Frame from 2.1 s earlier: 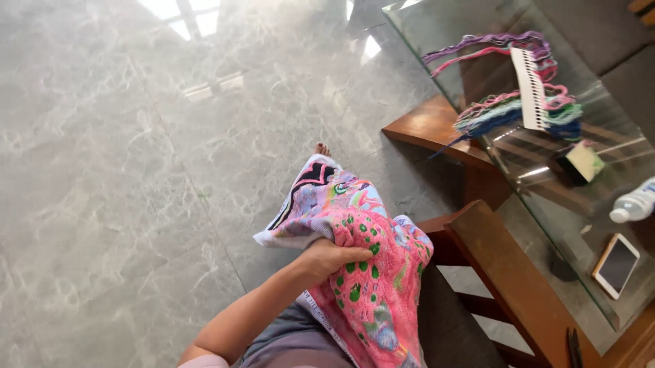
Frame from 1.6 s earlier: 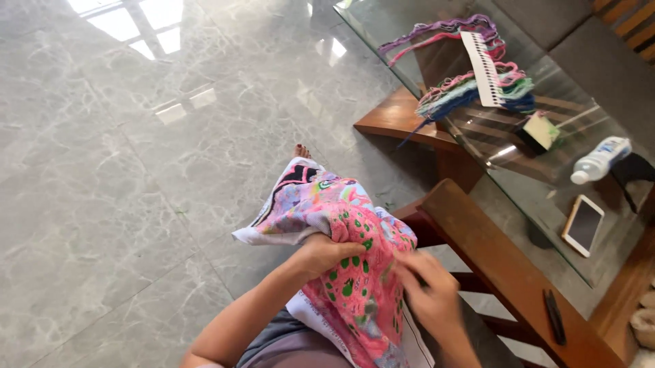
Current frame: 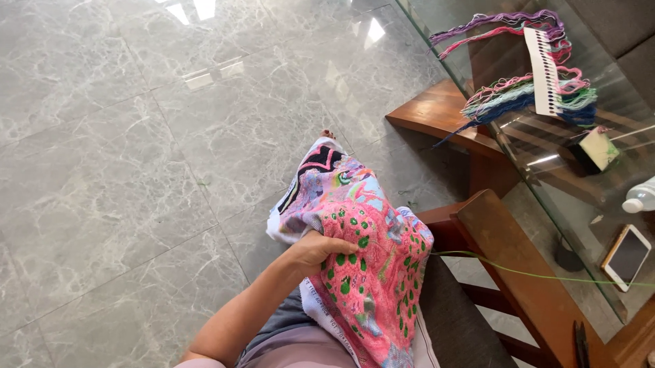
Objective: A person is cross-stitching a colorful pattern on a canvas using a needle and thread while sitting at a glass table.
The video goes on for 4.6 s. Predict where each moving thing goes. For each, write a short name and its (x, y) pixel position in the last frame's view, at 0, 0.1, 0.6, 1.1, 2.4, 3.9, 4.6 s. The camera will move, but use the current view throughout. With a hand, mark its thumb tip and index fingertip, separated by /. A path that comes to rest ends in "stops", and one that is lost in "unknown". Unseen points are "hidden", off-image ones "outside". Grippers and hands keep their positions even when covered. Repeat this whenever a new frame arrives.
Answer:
needle with green thread: (532, 276) (464, 249) (386, 232) (377, 258) (374, 259) (376, 261) (379, 262)
left hand: (360, 253)/(357, 236) (358, 255)/(358, 242) (357, 258)/(359, 247) (364, 256)/(362, 254) (365, 259)/(366, 249) (370, 267)/(366, 262) (371, 265)/(365, 259)
right hand: (536, 257)/(521, 225) (467, 263)/(454, 235) (392, 231)/(393, 235) (387, 264)/(380, 255) (385, 267)/(377, 256) (384, 267)/(380, 260) (381, 267)/(380, 262)

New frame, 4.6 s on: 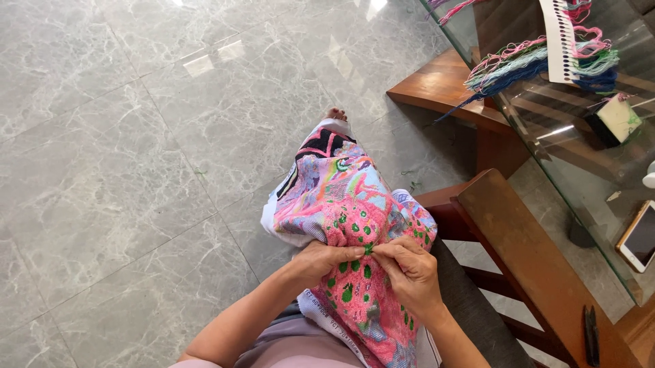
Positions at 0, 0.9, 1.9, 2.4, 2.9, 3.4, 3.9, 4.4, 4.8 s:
left hand: (364, 253)/(360, 246) (367, 254)/(372, 246) (366, 266)/(367, 244) (362, 263)/(363, 240) (362, 266)/(363, 246) (359, 267)/(361, 250) (361, 267)/(360, 253) (368, 260)/(363, 254) (363, 254)/(362, 247)

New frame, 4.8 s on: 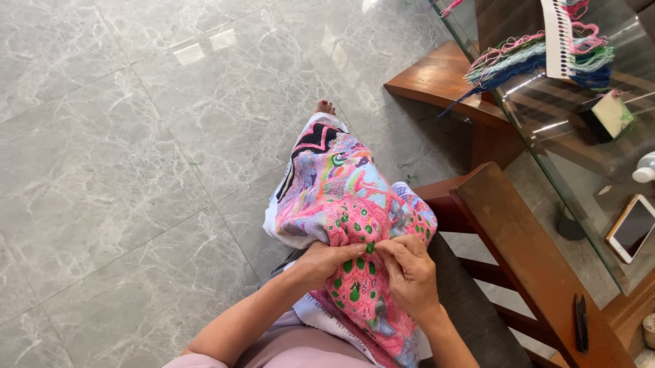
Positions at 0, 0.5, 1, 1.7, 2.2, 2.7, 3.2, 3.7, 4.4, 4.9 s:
needle with green thread: (374, 246) (372, 247) (383, 248) (369, 256) (441, 267) (515, 279) (383, 229) (370, 248) stops
left hand: (366, 247)/(363, 240) (364, 249)/(368, 241) (367, 250)/(373, 237) (371, 265)/(375, 251) (358, 255)/(359, 233) (359, 258)/(361, 233) (358, 257)/(361, 244) (360, 250)/(362, 245) (362, 252)/(365, 238) (369, 253)/(367, 244)
right hand: (380, 251)/(377, 243) (379, 248)/(375, 246) (386, 250)/(384, 250) (382, 259)/(375, 258) unknown

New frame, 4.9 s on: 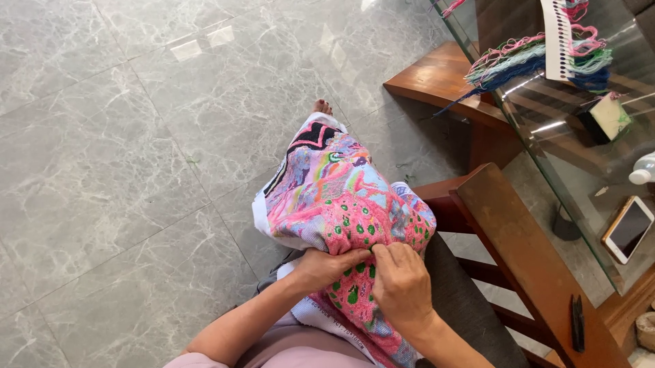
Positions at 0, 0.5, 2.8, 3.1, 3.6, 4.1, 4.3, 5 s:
left hand: (368, 253)/(366, 244) (366, 250)/(363, 241) (363, 262)/(366, 237) stops

